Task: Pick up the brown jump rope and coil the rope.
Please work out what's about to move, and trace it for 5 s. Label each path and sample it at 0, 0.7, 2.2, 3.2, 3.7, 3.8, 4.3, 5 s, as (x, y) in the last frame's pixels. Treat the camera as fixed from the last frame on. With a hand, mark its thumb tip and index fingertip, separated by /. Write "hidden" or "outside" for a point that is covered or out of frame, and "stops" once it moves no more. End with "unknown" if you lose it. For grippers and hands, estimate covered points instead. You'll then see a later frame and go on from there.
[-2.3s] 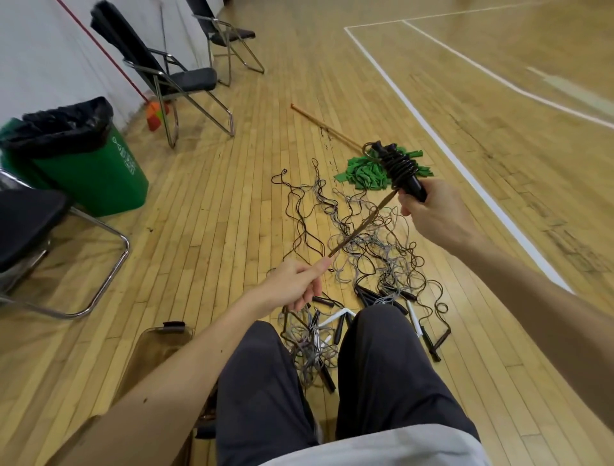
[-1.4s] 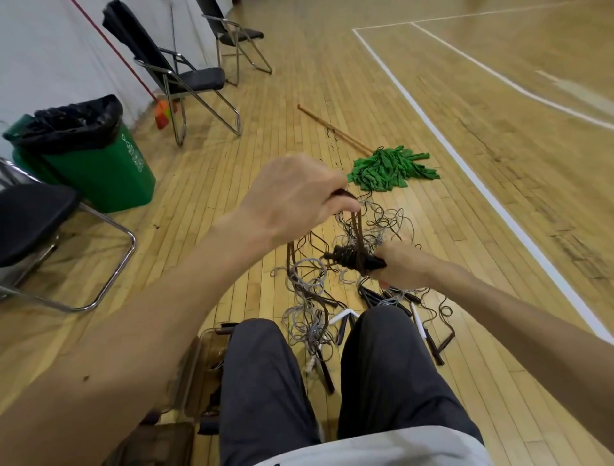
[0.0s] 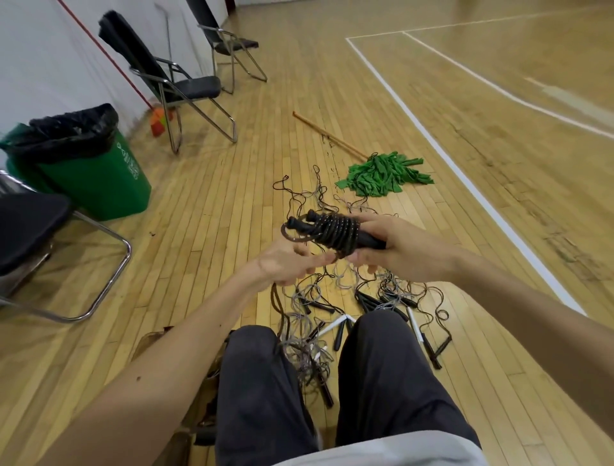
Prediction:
brown jump rope with black handles: (335, 232) (363, 219) (450, 58) (328, 237) (355, 197) (345, 198) (298, 240) (337, 193)
left hand: (336, 254)/(319, 268) (342, 267)/(325, 289) (317, 308)/(310, 326) (324, 321)/(311, 329) (324, 295)/(314, 309) (331, 301)/(319, 312) (317, 330)/(303, 331) (327, 304)/(320, 310)
right hand: (345, 255)/(345, 258) (369, 241)/(373, 249) (432, 90)/(435, 88) (309, 259)/(317, 261) (334, 217)/(340, 217) (326, 227)/(331, 228) (285, 271)/(299, 272) (321, 219)/(330, 223)

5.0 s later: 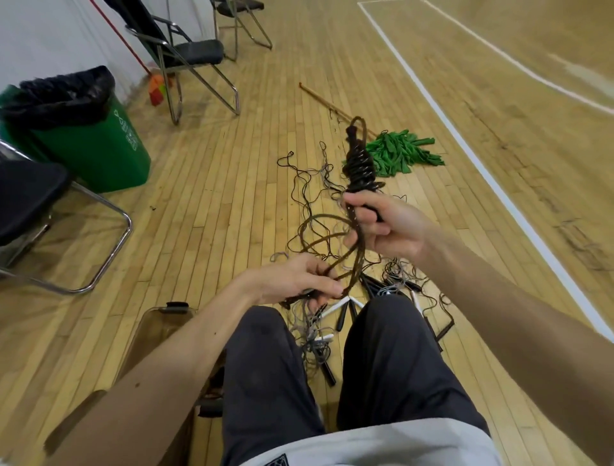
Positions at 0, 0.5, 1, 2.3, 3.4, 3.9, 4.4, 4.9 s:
brown jump rope with black handles: (360, 171) (492, 72) (390, 163) (379, 233) (348, 220) (385, 197) (392, 212) (363, 245)
left hand: (342, 289)/(335, 296) (308, 281)/(298, 315) (335, 174)/(329, 173) (379, 236)/(355, 237) (346, 228)/(331, 238) (357, 236)/(346, 267) (361, 258)/(338, 274) (379, 208)/(347, 188)
right hand: (341, 199)/(351, 204) (447, 92)/(467, 95) (367, 196)/(377, 201) (390, 261)/(392, 261) (367, 267)/(369, 273) (386, 232)/(396, 240) (396, 235)/(402, 243) (369, 276)/(379, 273)

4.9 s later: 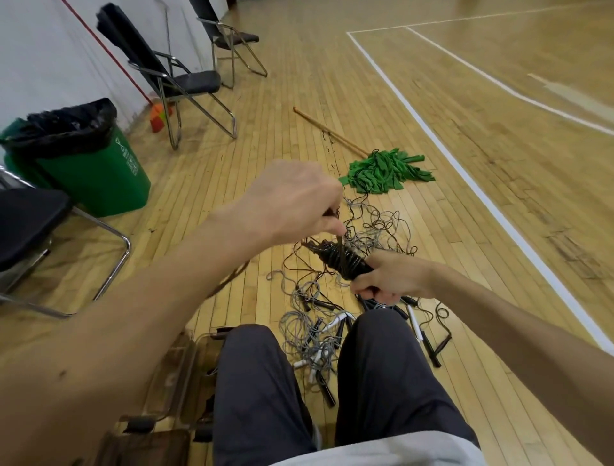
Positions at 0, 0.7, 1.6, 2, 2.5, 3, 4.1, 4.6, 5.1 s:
brown jump rope with black handles: (343, 260) (318, 273) (385, 241) (373, 252) (351, 276) (321, 302) (358, 244) (360, 262) (316, 319)
left hand: (353, 225)/(325, 208) (341, 253)/(318, 252) (335, 289)/(313, 320) (345, 260)/(321, 261) (356, 235)/(321, 221) (346, 247)/(299, 223) (346, 280)/(324, 305) (347, 284)/(328, 278) (362, 291)/(332, 262)
right hand: (353, 290)/(362, 287) (330, 317)/(351, 326) (383, 272)/(393, 276) (376, 277)/(383, 285) (360, 296)/(371, 301) (336, 327)/(360, 325) (361, 271)/(373, 279) (366, 282)/(372, 287) (325, 340)/(332, 335)

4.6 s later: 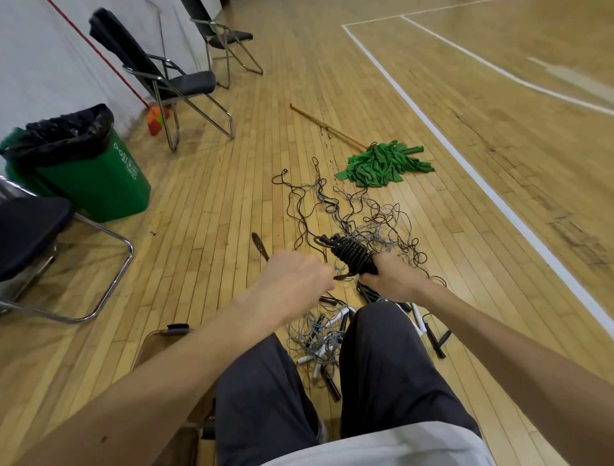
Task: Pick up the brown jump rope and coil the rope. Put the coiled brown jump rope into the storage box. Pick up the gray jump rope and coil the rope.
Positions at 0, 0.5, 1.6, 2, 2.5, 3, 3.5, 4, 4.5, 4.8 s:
brown jump rope with black handles: (352, 255) (305, 312) (362, 237) (299, 260) (139, 341) (210, 359) (227, 356) (231, 348) stops
gray jump rope with black handles: (317, 344) (317, 344) (317, 344) (317, 344) (317, 344) (317, 344) (317, 344) (317, 344) (317, 344) (314, 331)
gray jump rope with white handles: hidden hidden hidden hidden (321, 354) (321, 354) (321, 354) (321, 354) (321, 354) (326, 342)
left hand: (340, 277)/(322, 272) (354, 284)/(323, 256) (337, 252)/(339, 265) (299, 245)/(294, 279) (133, 320)/(149, 335) (207, 349)/(210, 362) (229, 349)/(225, 358) (235, 309)/(232, 315) (330, 371)/(321, 351) (317, 324)/(317, 330)
right hand: (362, 275)/(369, 280) (321, 334)/(328, 329) (353, 267)/(359, 267) (301, 285)/(303, 293) (139, 325)/(165, 333) (211, 357)/(212, 355) (235, 358)/(233, 355) (279, 308)/(281, 314) (329, 349)/(341, 345) (319, 315)/(317, 319)

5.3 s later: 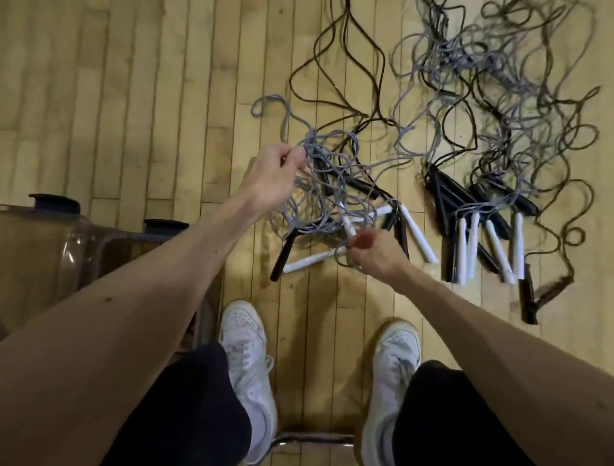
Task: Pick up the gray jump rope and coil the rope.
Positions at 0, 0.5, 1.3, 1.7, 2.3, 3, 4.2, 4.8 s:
gray jump rope with black handles: (317, 187) (309, 198) (283, 232) (253, 175) hidden hidden hidden hidden
gray jump rope with white handles: (341, 240) (337, 243) (336, 252) (336, 252) hidden hidden hidden hidden
left hand: (299, 143)/(307, 163) (248, 228)/(248, 214) (266, 264)/(258, 271) (237, 125)/(211, 159) unknown
right hand: (349, 251)/(345, 251) (355, 237)/(364, 244) (292, 262)/(290, 234) (279, 195)/(290, 204) unknown

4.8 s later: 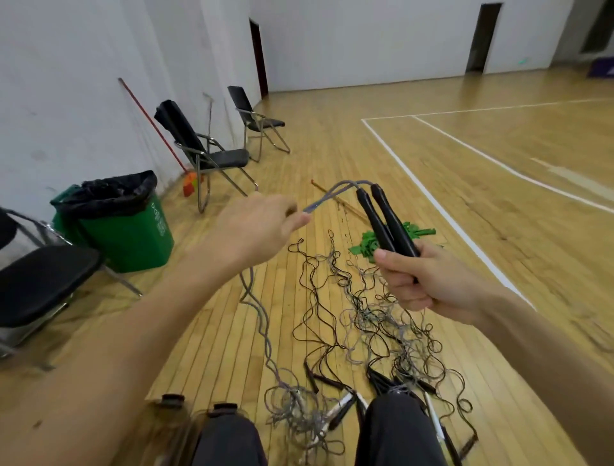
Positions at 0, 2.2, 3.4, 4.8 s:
gray jump rope with black handles: (379, 221) (327, 337) (341, 294) (342, 358)
left hand: (310, 207)/(296, 220) (346, 306)/(336, 316) (338, 311)/(341, 308) (381, 338)/(367, 336)
right hand: (374, 255)/(402, 267) (345, 340)/(370, 359) (350, 297)/(376, 330) (349, 386)/(378, 384)

